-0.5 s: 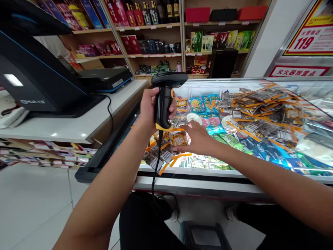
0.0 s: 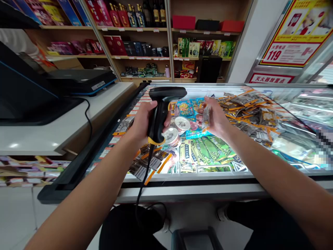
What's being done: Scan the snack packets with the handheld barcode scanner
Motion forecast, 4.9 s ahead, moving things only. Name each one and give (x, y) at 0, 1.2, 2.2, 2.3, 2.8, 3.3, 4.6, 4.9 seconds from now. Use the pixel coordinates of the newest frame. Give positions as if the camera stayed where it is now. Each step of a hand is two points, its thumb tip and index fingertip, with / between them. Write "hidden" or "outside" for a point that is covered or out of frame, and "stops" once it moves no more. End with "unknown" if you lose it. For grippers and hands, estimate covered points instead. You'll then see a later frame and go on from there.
black and yellow barcode scanner: (162, 111) (170, 117) (142, 98) (142, 98) (147, 100) (168, 118) (164, 112) (145, 99)
orange-edged snack packet: (207, 115) (211, 102) hidden hidden hidden hidden hidden hidden
orange-edged snack packet: hidden hidden (158, 155) (158, 155) (178, 138) (202, 103) hidden hidden
left hand: (157, 102)/(172, 109) (167, 112)/(181, 119) (134, 85)/(157, 99) (134, 86)/(157, 98) (138, 88)/(157, 100) (166, 113)/(176, 119) (160, 105)/(174, 111) (137, 92)/(153, 100)
right hand: (204, 100)/(203, 107) (209, 102)/(210, 90) (166, 152)/(162, 141) (156, 167)/(156, 146) (184, 143)/(184, 138) (193, 115)/(197, 113) (262, 85)/(273, 82) (195, 109)/(194, 103)

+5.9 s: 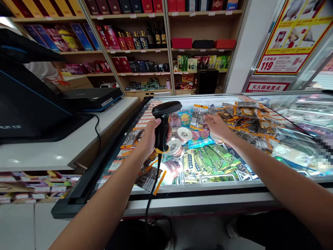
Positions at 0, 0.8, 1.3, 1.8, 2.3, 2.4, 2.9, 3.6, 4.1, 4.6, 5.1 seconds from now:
black and yellow barcode scanner: (163, 122) (172, 128) (170, 127) (143, 114) (143, 117) (144, 117) (169, 127) (176, 135) (170, 128) (143, 115) (144, 118)
orange-edged snack packet: (199, 117) (205, 114) (245, 109) hidden hidden hidden hidden hidden hidden hidden hidden
orange-edged snack packet: hidden hidden hidden hidden (163, 120) (164, 120) (202, 114) (210, 119) (241, 114) hidden hidden
left hand: (161, 121)/(170, 124) (171, 127)/(179, 127) (166, 125)/(176, 125) (137, 108)/(147, 115) (137, 108)/(148, 116) (139, 109)/(148, 117) (168, 125)/(171, 129) (174, 133)/(180, 139) (168, 125)/(177, 126) (138, 109)/(150, 116) (140, 111)/(149, 118)
right hand: (202, 117)/(203, 125) (211, 113)/(216, 123) (245, 115)/(247, 109) (172, 131)/(174, 129) (162, 123)/(167, 120) (166, 123)/(170, 119) (201, 118)/(201, 113) (209, 123)/(209, 117) (243, 116)/(242, 117) (188, 140)/(185, 134) (160, 151)/(169, 134)

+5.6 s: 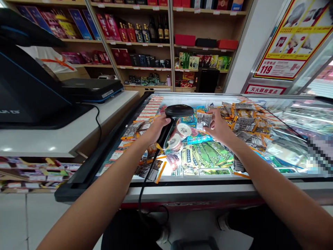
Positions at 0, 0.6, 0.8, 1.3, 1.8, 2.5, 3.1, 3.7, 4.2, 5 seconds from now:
black and yellow barcode scanner: (172, 123) (181, 126) (181, 124) (175, 120) (165, 114) (149, 110) (154, 110) (180, 126) (171, 116) (139, 105)
orange-edged snack packet: (204, 120) (208, 118) (208, 117) (246, 123) hidden hidden hidden hidden hidden hidden
orange-edged snack packet: hidden hidden hidden hidden hidden (155, 154) (195, 130) (214, 119) hidden hidden
left hand: (172, 119)/(176, 122) (181, 123)/(181, 133) (180, 122)/(184, 129) (172, 118)/(181, 124) (162, 108)/(172, 116) (144, 99)/(156, 109) (148, 100)/(162, 109) (179, 122)/(188, 128) (168, 110)/(179, 116) (132, 97)/(144, 103)
right hand: (204, 127)/(207, 112) (209, 126)/(211, 111) (210, 126)/(212, 110) (256, 124)/(243, 112) (238, 151)/(234, 134) (151, 158)/(153, 146) (196, 137)/(193, 126) (220, 106)/(205, 114) (238, 98)/(237, 93) (167, 158)/(164, 149)

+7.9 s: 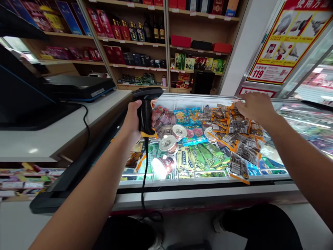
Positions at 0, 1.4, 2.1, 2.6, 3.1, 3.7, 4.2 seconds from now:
black and yellow barcode scanner: (146, 108) (173, 128) (176, 129) (185, 138) (185, 139) (169, 122) (168, 122)
orange-edged snack packet: hidden (209, 115) (208, 120) (210, 120) (211, 119) (233, 116) hidden
left hand: (142, 101)/(153, 108) (173, 123)/(175, 137) (176, 124)/(184, 131) (188, 139)/(185, 144) (189, 138)/(184, 145) (168, 117)/(176, 123) (167, 117)/(174, 124)
right hand: (238, 103)/(237, 99) (209, 115)/(211, 115) (206, 118)/(213, 106) (210, 114)/(213, 118) (212, 113)/(216, 119) (229, 120)/(227, 113) (227, 128)/(226, 122)

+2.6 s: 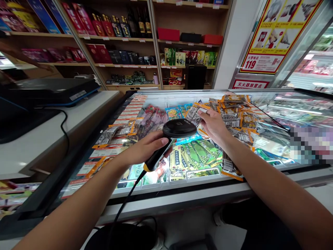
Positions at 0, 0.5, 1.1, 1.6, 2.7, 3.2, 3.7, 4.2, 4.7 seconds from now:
black and yellow barcode scanner: (168, 140) (168, 141) (148, 123) (148, 124) (81, 105) (85, 109) (139, 126) (150, 131) (138, 120)
orange-edged snack packet: (198, 117) (199, 115) (223, 111) hidden hidden hidden hidden hidden hidden
orange-edged snack packet: hidden hidden hidden hidden hidden (132, 127) (190, 108) (201, 107) (212, 105)
left hand: (170, 141)/(170, 147) (171, 140)/(168, 148) (146, 118)/(159, 124) (146, 118)/(157, 125) (59, 93)/(91, 102) (68, 96)/(94, 107) (133, 118)/(151, 127) (144, 120)/(163, 130) (131, 111)/(148, 120)
right hand: (198, 111)/(201, 115) (199, 109)/(204, 115) (219, 115)/(217, 107) (218, 123)/(217, 118) (136, 145)/(137, 132) (128, 135)/(134, 124) (189, 116)/(198, 112) unknown

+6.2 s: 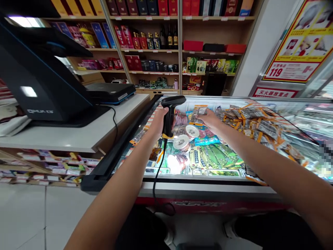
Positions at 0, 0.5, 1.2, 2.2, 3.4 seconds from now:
black and yellow barcode scanner: (170, 113) (193, 131) (179, 116) (120, 100) (179, 122)
orange-edged snack packet: (198, 115) (228, 114) (251, 102) hidden hidden
orange-edged snack packet: hidden hidden hidden (147, 136) (229, 105)
left hand: (169, 108)/(175, 116) (194, 132)/(191, 138) (177, 111)/(185, 117) (109, 94)/(134, 99) (175, 119)/(182, 125)
right hand: (195, 116)/(199, 111) (228, 111)/(229, 110) (252, 100)/(254, 97) (141, 139)/(151, 130) (229, 102)/(232, 94)

